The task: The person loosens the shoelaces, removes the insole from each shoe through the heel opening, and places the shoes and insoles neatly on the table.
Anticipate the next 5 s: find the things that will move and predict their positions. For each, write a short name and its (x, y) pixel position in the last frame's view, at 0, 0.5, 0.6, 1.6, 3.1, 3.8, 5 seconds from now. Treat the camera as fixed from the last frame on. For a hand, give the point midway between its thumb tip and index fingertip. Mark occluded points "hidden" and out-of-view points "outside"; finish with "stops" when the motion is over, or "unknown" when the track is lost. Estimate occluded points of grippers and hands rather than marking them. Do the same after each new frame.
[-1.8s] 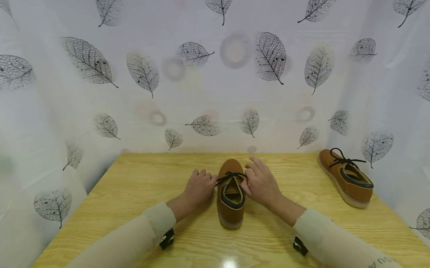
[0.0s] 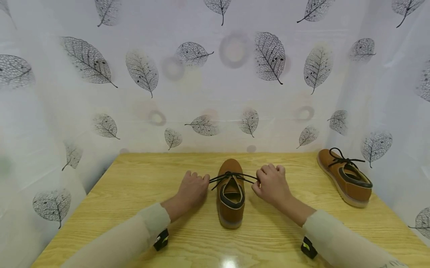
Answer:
left hand: (202, 185) (201, 186) (199, 187) (181, 189) (150, 185) (190, 190) (221, 182)
right hand: (260, 182) (267, 187) (269, 187) (290, 192) (307, 191) (278, 184) (242, 184)

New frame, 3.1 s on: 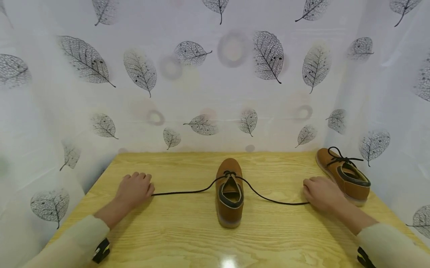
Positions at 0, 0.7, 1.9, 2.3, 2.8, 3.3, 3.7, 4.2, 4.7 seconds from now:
left hand: (148, 185) (188, 190) (220, 182) (225, 182) (228, 181) (228, 179) (229, 181) (226, 177) (222, 175)
right hand: (306, 190) (276, 183) (240, 183) (236, 182) (235, 182) (235, 183) (235, 180) (236, 180) (240, 178)

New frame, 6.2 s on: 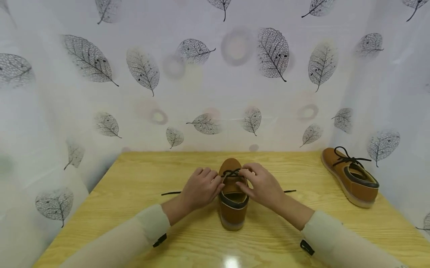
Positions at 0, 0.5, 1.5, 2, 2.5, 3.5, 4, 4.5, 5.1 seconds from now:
black shoelace: (231, 173) (239, 180) stops
left hand: (221, 183) (229, 188) (224, 193) (229, 192) (236, 188) (238, 193) (240, 191) (239, 192) (241, 194)
right hand: (238, 181) (237, 189) (236, 182) (235, 178) (235, 178) (247, 188) stops

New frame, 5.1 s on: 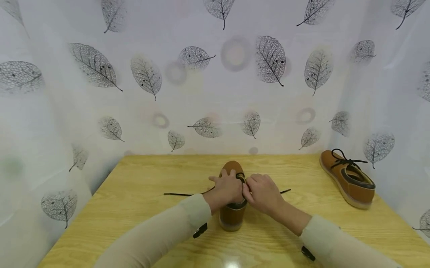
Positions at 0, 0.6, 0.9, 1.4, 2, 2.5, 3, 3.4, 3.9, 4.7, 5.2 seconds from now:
left hand: (240, 195) (235, 196) (235, 200) (234, 192) (228, 182) (228, 180) (226, 179) (228, 180) (228, 182) stops

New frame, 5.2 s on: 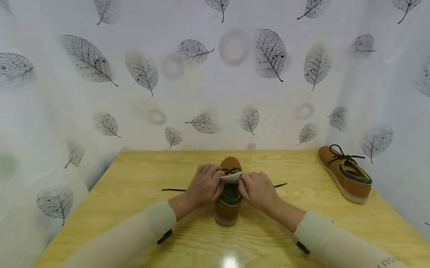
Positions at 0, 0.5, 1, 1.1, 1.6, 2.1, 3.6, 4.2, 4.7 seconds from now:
tan insole with white underside: (231, 179) (231, 178) (231, 177) (230, 177) (231, 176) (231, 173) (231, 168) (230, 166) (225, 162)
left hand: (223, 178) (223, 180) (222, 180) (222, 180) (220, 180) (221, 180) (219, 180) (219, 180) (214, 170)

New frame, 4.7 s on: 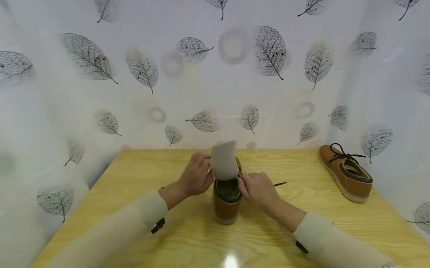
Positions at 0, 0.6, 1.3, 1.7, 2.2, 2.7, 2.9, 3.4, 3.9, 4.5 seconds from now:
tan insole with white underside: (224, 161) (201, 149) (189, 165) (188, 176) (175, 184) (176, 185) (176, 185) (176, 184) (175, 185) (171, 181)
left hand: (213, 169) (195, 157) (183, 168) (176, 170) (166, 172) (178, 178) (181, 181) (181, 186) (180, 184) (175, 178)

